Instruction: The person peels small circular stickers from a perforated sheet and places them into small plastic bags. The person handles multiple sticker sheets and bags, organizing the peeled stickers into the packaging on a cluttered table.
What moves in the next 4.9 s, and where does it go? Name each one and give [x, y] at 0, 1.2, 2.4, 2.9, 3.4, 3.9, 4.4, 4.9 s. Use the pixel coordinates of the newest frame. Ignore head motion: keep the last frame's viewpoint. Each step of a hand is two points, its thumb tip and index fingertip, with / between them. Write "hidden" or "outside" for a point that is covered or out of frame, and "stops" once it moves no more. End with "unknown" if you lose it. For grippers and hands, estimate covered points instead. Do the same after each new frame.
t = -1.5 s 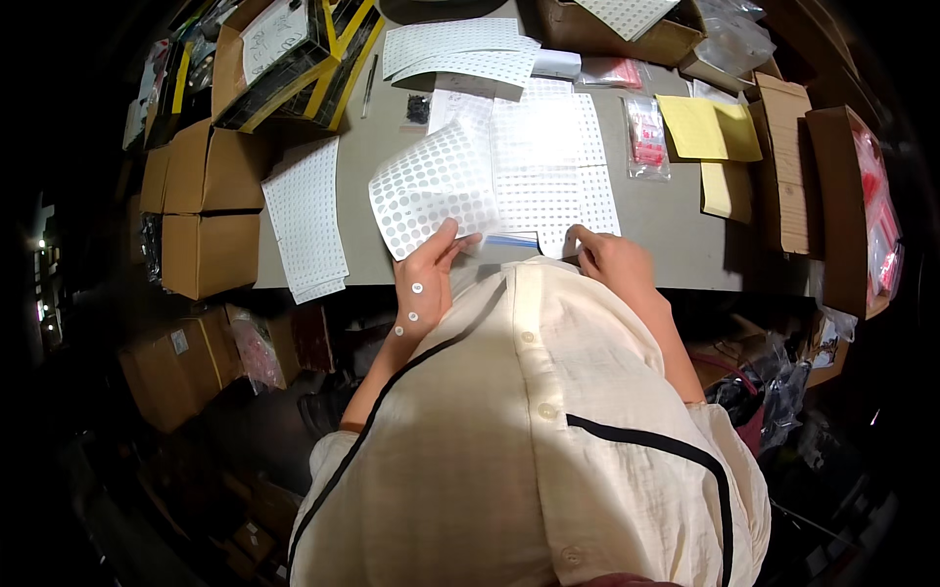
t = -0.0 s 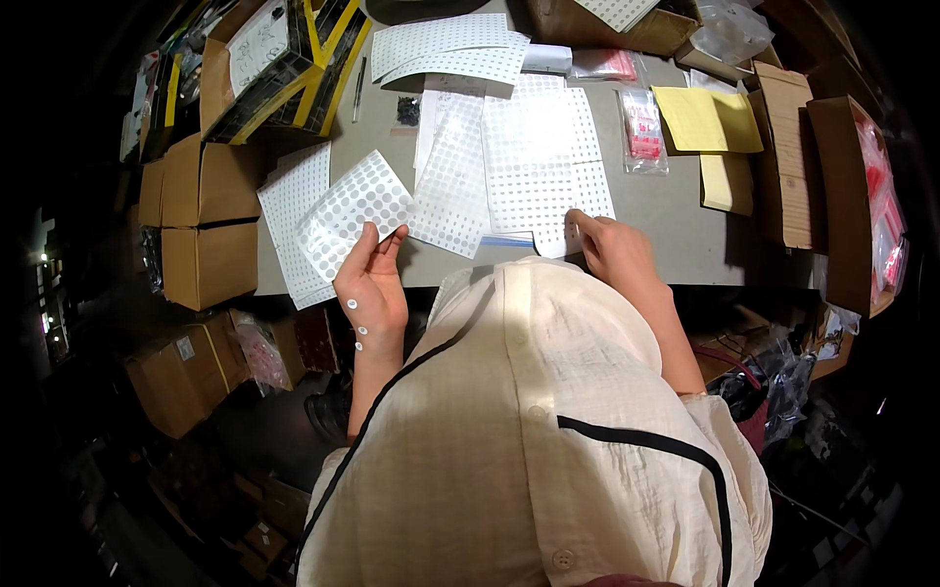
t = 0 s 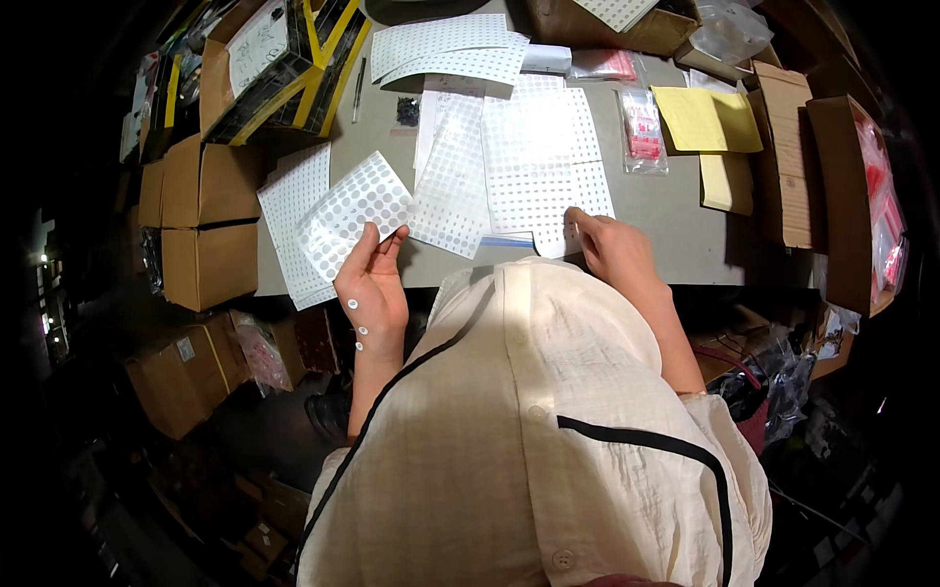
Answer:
translucent sheet of grey round stickers: [354, 217] [378, 209] [425, 206] [570, 139] [706, 163] [553, 138] [549, 150] [605, 166]
white printed sticker sheet: [529, 161] [529, 161] [529, 161] [529, 161] [529, 161] [529, 161] [519, 183] [597, 210]
left hand: [363, 227]/[366, 210] [389, 226]/[393, 210] [443, 224]/[449, 207] [477, 236]/[475, 203] [498, 221]/[472, 185] [502, 223]/[480, 185] [517, 196]/[486, 177] [585, 200]/[585, 179]
right hand: [589, 238]/[574, 220] [583, 212]/[572, 182] [531, 192]/[530, 188] [606, 162]/[608, 153] [732, 188]/[733, 173] [585, 176]/[591, 169] [586, 185]/[588, 176] [642, 161]/[629, 149]

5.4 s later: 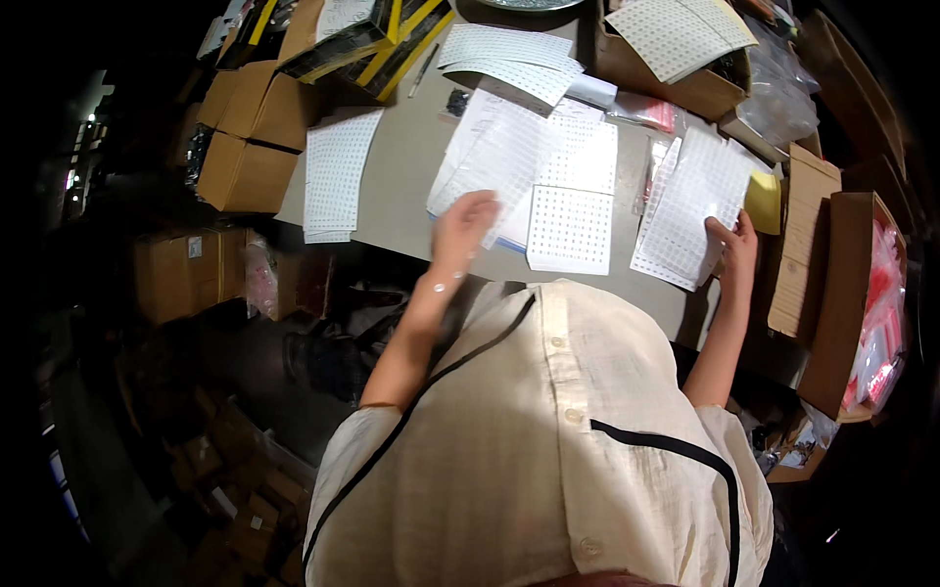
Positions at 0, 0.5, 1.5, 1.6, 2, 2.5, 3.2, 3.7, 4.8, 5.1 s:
white printed sticker sheet: [336, 172] [336, 172] [336, 172] [336, 172] [338, 172] [397, 171] [490, 184] [447, 189] [490, 198] [488, 197]
left hand: [492, 215]/[493, 197] [424, 250]/[424, 236] [370, 214]/[340, 194] [372, 208]/[339, 187] [369, 200]/[358, 196] [403, 219]/[404, 213] [416, 231]/[418, 217] [425, 198]/[445, 179] [366, 215]/[361, 209] [369, 208]/[359, 205]
right hand: [710, 219]/[721, 201] [707, 217]/[716, 200] [616, 198]/[632, 161] [616, 207]/[635, 171] [614, 225]/[629, 198] [527, 193]/[529, 181] [517, 210]/[516, 193] [497, 224]/[496, 195] [522, 191]/[534, 178] [518, 196]/[537, 168]

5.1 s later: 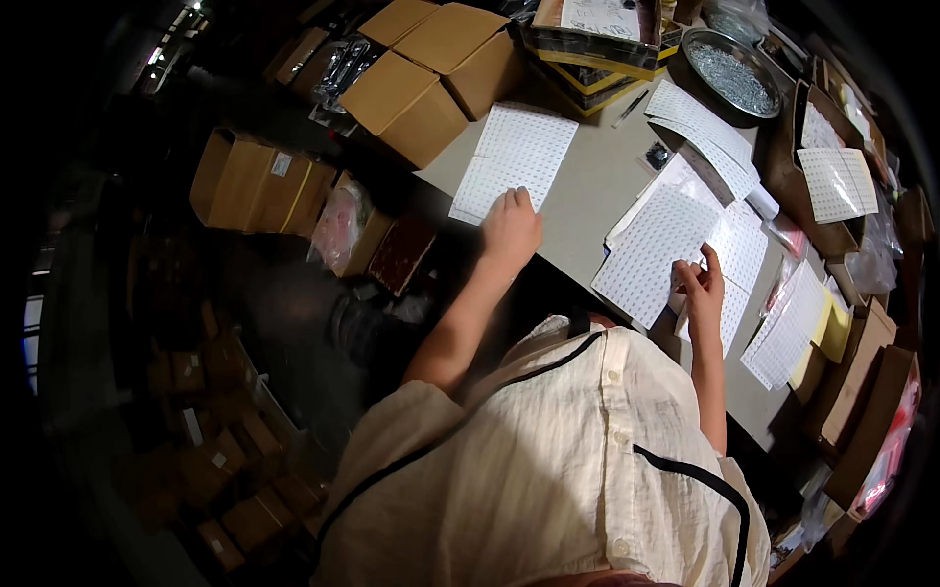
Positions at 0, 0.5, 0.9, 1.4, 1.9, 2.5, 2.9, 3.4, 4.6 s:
translucent sheet of grey round stickers: [786, 324] [786, 324] [786, 324] [786, 324] [786, 324] [775, 304] [783, 297] [789, 325] [803, 341]
white printed sticker sheet: hidden hidden hidden hidden [820, 366] [820, 366] [820, 366] [799, 382] [792, 373]
white printed sticker sheet: [656, 254] [651, 249] [676, 216] [798, 332] [797, 369] [791, 354] [806, 354] [826, 349] hidden
white printed sticker sheet: [514, 164] [592, 181] [671, 293] [780, 309] [774, 322] [769, 334] hidden hidden hidden
banded stack of white sticker sheets: [737, 264] [737, 264] [737, 264] [737, 264] [737, 264] [737, 264] [737, 264] [737, 264] [720, 275]
left hand: [533, 210]/[523, 202] [593, 240]/[604, 234] [655, 296]/[671, 287] [639, 256]/[644, 250] [744, 329]/[741, 304] [755, 308]/[750, 305] [762, 282]/[754, 277] [763, 339]/[753, 336] [633, 262]/[620, 218]
right hand: [679, 263]/[696, 245] [674, 250]/[666, 244] [677, 245]/[684, 259] [810, 348]/[819, 334] [797, 377]/[792, 364] [798, 371]/[804, 359] [811, 361]/[813, 351] [791, 348]/[804, 334] [709, 290]/[748, 280]

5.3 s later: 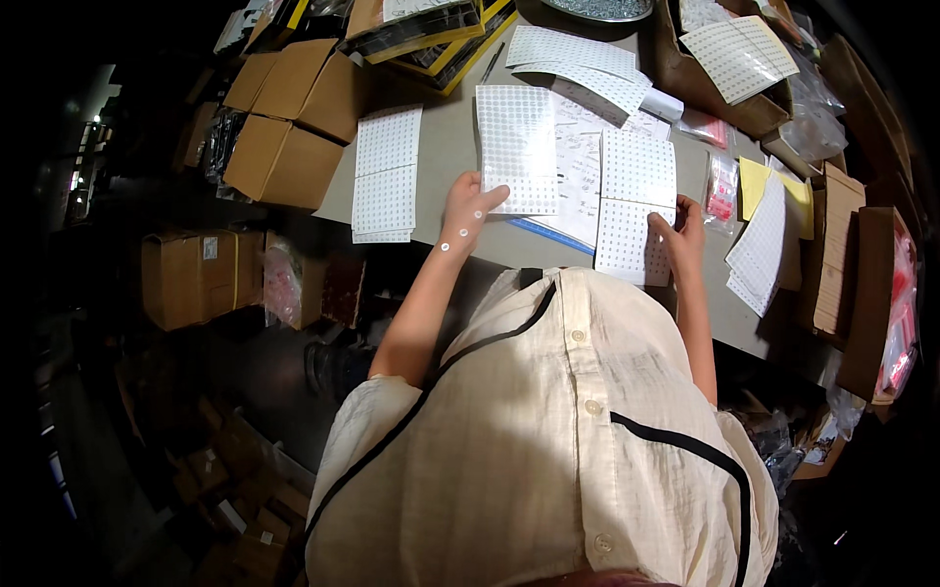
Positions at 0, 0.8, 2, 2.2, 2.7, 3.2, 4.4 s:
translucent sheet of grey round stickers: [755, 239] [755, 239] [755, 239] [755, 239] [742, 228] [725, 231] [725, 231]
left hand: [504, 189]/[496, 181] [474, 188]/[471, 175] [468, 188]/[464, 178] [467, 191]/[463, 180] [459, 184]/[445, 167] stops
right hand: [652, 214]/[673, 197] outside/[822, 579] [817, 531]/[836, 520] [790, 421]/[809, 394] [653, 273]/[689, 245] [745, 325]/[750, 313] [753, 305]/[761, 294]

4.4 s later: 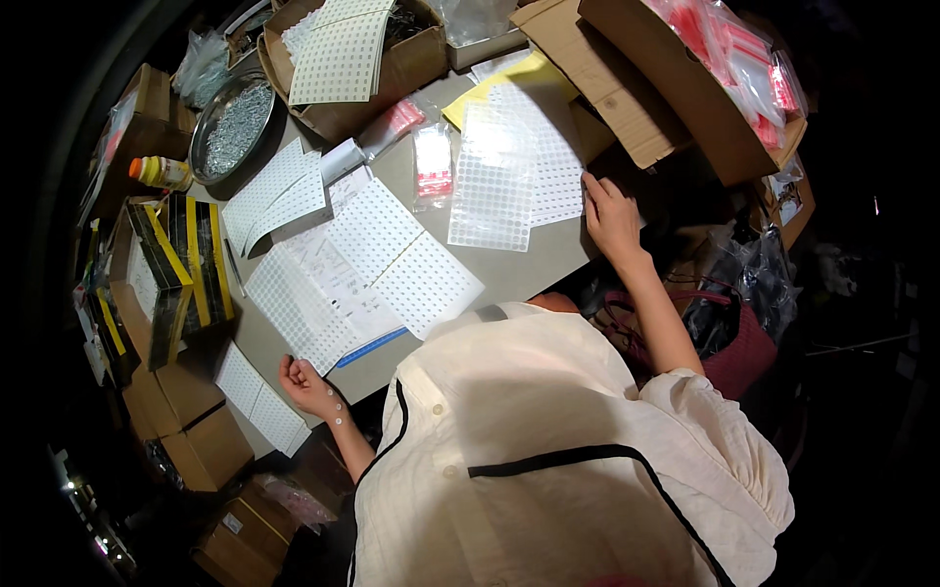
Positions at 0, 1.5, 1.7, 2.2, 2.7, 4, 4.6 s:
translucent sheet of grey round stickers: [493, 176] [493, 176] [493, 176] [493, 176] [493, 176] [489, 173] [467, 190]
right hand: [587, 197]/[585, 180] [570, 179]/[563, 161] [569, 179]/[562, 160] [569, 180]/[562, 162] [571, 182]/[563, 170] [528, 187]/[524, 174] [578, 219]/[579, 201]

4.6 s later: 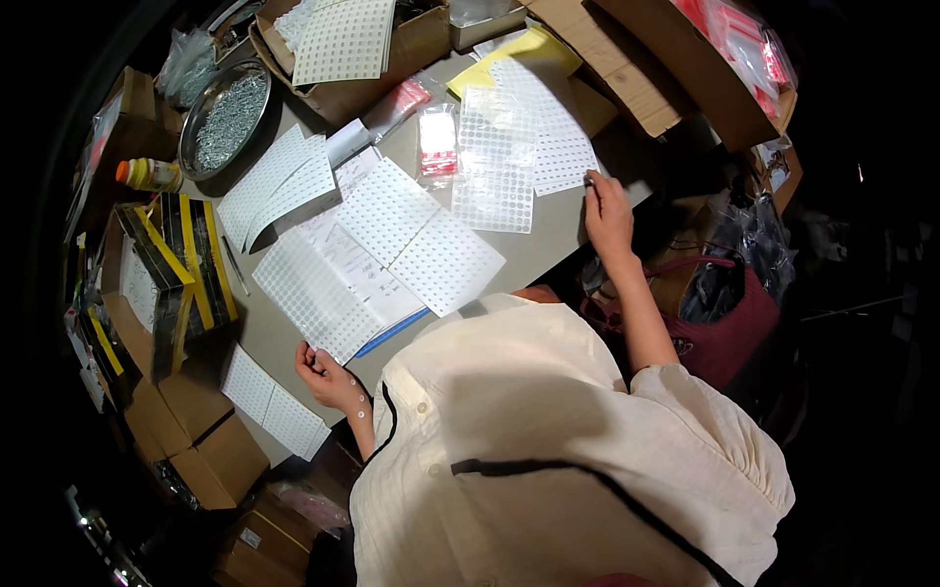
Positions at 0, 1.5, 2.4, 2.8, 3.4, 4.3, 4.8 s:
left hand: [318, 350]/[304, 345] [319, 351]/[304, 345] [321, 350]/[305, 344] [329, 343]/[314, 338] [252, 370]/[246, 356] [250, 370]/[246, 351] [257, 374]/[252, 355]
right hand: [587, 189]/[587, 172] [591, 171]/[586, 143] [507, 197]/[508, 160] [547, 214]/[510, 197] [515, 210]/[493, 200] [516, 216]/[495, 198] [517, 213]/[499, 194]

